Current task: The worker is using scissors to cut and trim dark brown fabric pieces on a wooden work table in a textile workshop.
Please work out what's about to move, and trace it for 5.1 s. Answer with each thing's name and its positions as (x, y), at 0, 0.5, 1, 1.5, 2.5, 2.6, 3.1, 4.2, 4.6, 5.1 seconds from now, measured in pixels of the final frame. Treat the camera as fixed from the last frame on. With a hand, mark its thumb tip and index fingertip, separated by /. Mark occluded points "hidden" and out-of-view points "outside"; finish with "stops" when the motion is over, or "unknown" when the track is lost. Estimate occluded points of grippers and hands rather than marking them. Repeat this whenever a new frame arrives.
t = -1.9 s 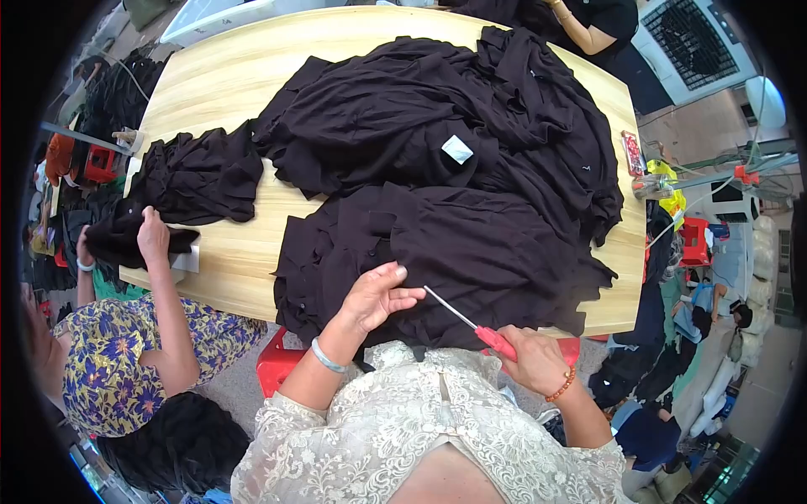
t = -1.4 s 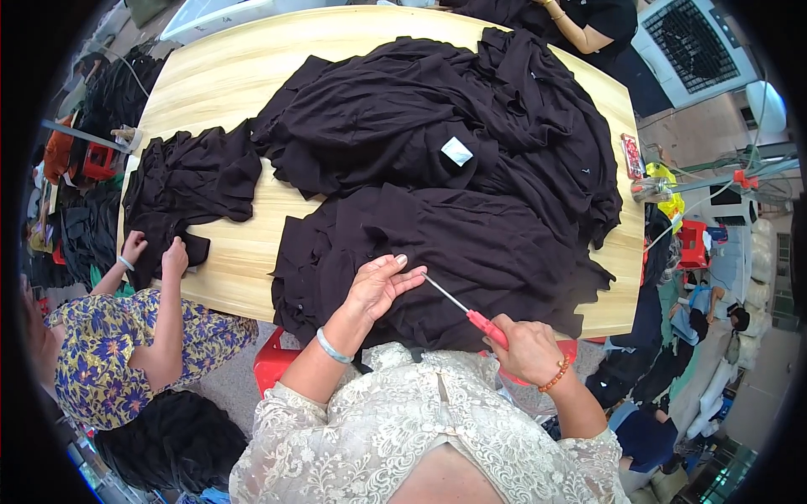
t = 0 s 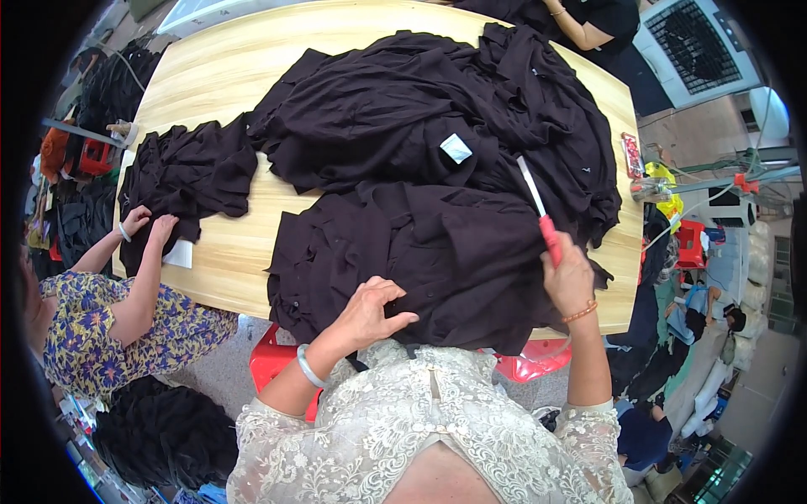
red-handled thread trimming tool: (547, 228) (530, 302) (500, 337) (495, 333) (439, 289) (427, 278) (456, 286) (481, 300) (423, 274) (434, 263)
left hand: (411, 319)/(403, 298) (434, 302)/(420, 286) (420, 295)/(419, 285) (409, 298)/(406, 289) (404, 322)/(399, 306) (407, 324)/(398, 306) (387, 304)/(386, 297) (386, 295)/(393, 286) (397, 303)/(403, 293) (404, 306)/(411, 295)
right hand: (546, 254)/(555, 237) (529, 321)/(535, 296) (513, 356)/(516, 338) (506, 352)/(510, 336) (441, 318)/(432, 267) (427, 310)/(415, 266) (460, 301)/(452, 280) (471, 323)/(473, 303) (421, 300)/(418, 278) (424, 297)/(420, 279)

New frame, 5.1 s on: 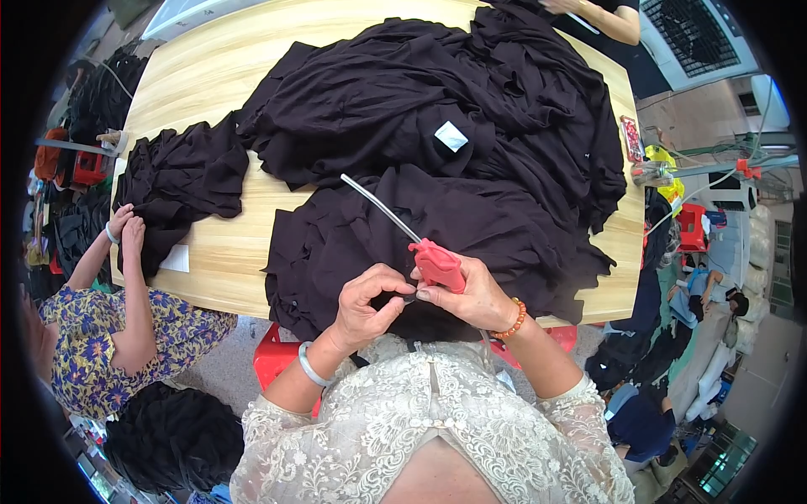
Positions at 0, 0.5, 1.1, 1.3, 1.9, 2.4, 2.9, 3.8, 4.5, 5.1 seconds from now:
red-handled thread trimming tool: (430, 256) (492, 317) (483, 322) (480, 324) (483, 317) (489, 318) (446, 332) (515, 195) (606, 68) (535, 245)
dark brown garment: (448, 239) (446, 241) (447, 245) (447, 245) (448, 244) (448, 242) (447, 237) (418, 170) (432, 105) (403, 89)
left hand: (402, 301)/(408, 290) (390, 278)/(394, 271) (388, 275)/(389, 275) (388, 277)/(390, 279) (383, 270)/(383, 272) (382, 274)/(384, 273) (351, 252)/(350, 254) (285, 173)/(269, 152) (381, 278)/(385, 254) (371, 251)/(372, 244)
right hand: (422, 291)/(416, 272) (493, 337)/(503, 319) (489, 340)/(501, 324) (487, 343)/(499, 326) (489, 337)/(501, 321) (493, 333)/(497, 314) (458, 347)/(450, 325) (501, 223)/(522, 223) (591, 105)/(605, 113) (539, 267)/(551, 258)

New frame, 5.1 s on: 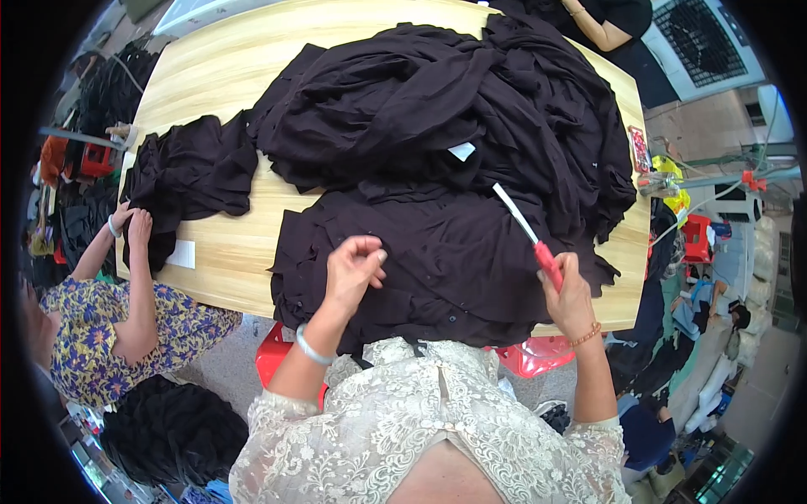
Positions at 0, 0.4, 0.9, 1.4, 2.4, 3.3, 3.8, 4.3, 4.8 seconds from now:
red-handled thread trimming tool: (542, 252) (510, 319) (482, 313) (516, 331) (510, 361) (488, 333) (505, 345) (506, 356) (497, 372)
dark brown garment: (448, 262) (448, 262) (448, 262) (448, 262) (457, 274) (474, 264) (470, 269) (452, 277) (447, 273)
left hand: (378, 253)/(380, 246) (417, 263)/(424, 266) (403, 258)/(401, 266) (439, 283)/(443, 292) (448, 325)/(444, 309) (409, 327)/(399, 306) (427, 335)/(427, 329) (416, 343)/(415, 338) (412, 336)/(410, 331)
right hand: (545, 274)/(558, 266) (519, 335)/(524, 320) (491, 340)/(498, 323) (517, 351)/(526, 335) (519, 378)/(525, 367) (491, 354)/(500, 345) (508, 361)/(514, 348) (514, 373)/(517, 359) (511, 387)/(514, 373)

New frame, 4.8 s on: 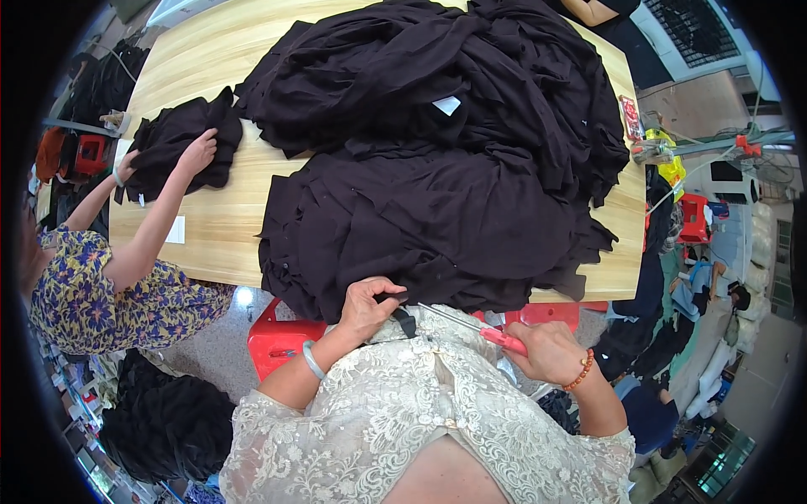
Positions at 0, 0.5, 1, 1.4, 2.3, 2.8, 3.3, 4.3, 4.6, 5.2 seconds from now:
red-handled thread trimming tool: (493, 335) (489, 331) (459, 299) (453, 254) (483, 313) (513, 206) outside (497, 183) (481, 195) (586, 126)
dark brown garment: (435, 227) (435, 228) (437, 225) (433, 222) (445, 220) (389, 189) outside (373, 65) stops
dark brown garment: hidden hidden hidden hidden hidden (438, 268) (438, 268) (395, 220) (395, 219) (395, 203)
left hand: (402, 299)/(400, 295) (401, 301)/(405, 295) (433, 303)/(441, 293) (405, 292)/(404, 290) (364, 258)/(361, 254) (71, 403)/(82, 363) (134, 38)/(134, 34) (275, 179)/(274, 183) (321, 224)/(302, 206) (255, 190)/(257, 188)
right hand: (509, 352)/(512, 336) (504, 352)/(507, 336) (466, 320)/(454, 275) (453, 278)/(453, 259) (492, 333)/(491, 315) (509, 210)/(520, 184) outside (492, 224)/(498, 205) (484, 237)/(487, 212) (562, 173)/(567, 147)

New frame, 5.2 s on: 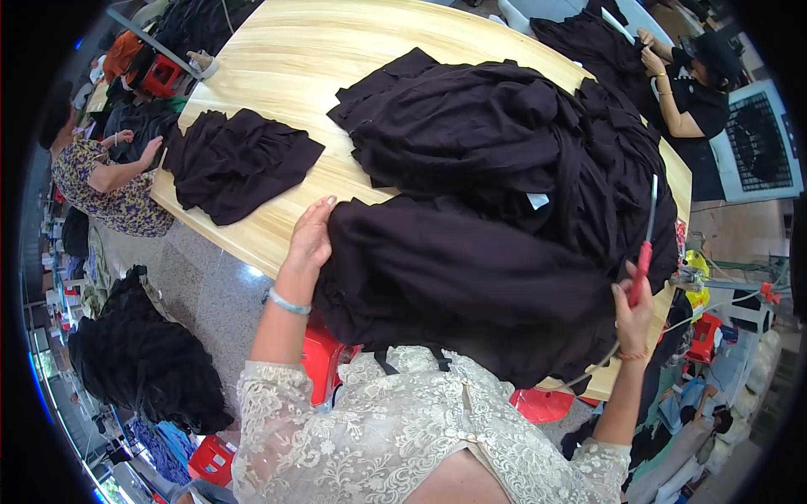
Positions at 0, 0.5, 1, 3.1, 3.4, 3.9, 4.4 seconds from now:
red-handled thread trimming tool: (644, 256) (546, 251) (611, 296) (472, 314) (505, 331) (498, 353) (494, 345)
left hand: (335, 203)/(336, 201) (422, 263)/(413, 248) (435, 318)/(432, 306) (403, 252)/(411, 268) (426, 319)/(417, 301) (427, 315)/(420, 306) (425, 315)/(421, 310)
right hand: (611, 290)/(623, 269) (537, 287)/(551, 263) (602, 316)/(613, 316) (486, 329)/(499, 319) (509, 348)/(517, 333) (508, 367)/(514, 354) (496, 366)/(493, 341)

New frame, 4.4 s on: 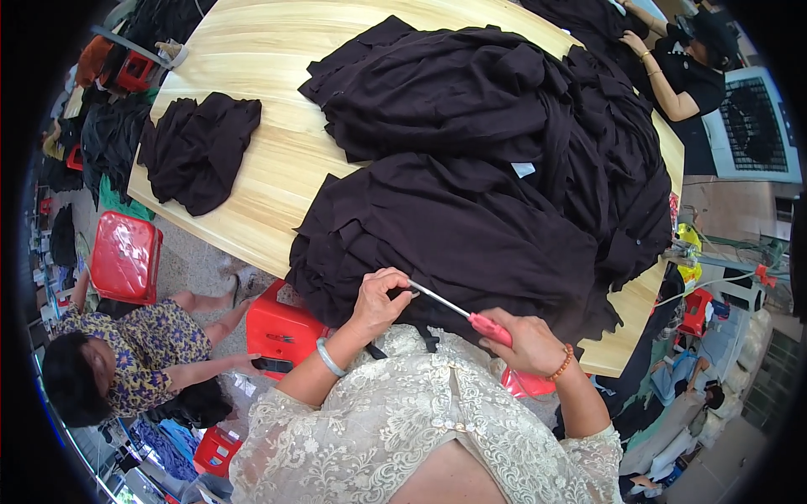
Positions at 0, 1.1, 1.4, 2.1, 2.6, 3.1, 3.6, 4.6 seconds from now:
red-handled thread trimming tool: (482, 324) (484, 282) (495, 332) (486, 337) (484, 335) (491, 324) (474, 309) (557, 250)
dark brown garment: (460, 248) (467, 252) (463, 248) (466, 248) (462, 247) (460, 245) (479, 238) (461, 88)
left hand: (409, 295)/(405, 289) (405, 293)/(401, 287) (410, 291)/(407, 283) (406, 295)/(402, 287) (391, 315)/(390, 302) (417, 261)/(413, 269) (382, 283)/(391, 244) (402, 315)/(397, 301)
right hand: (485, 346)/(482, 320) (480, 302)/(491, 290) (500, 351)/(515, 338) (491, 360)/(504, 346) (494, 353)/(502, 339) (495, 341)/(507, 330) (474, 320)/(478, 301) (541, 268)/(549, 277)

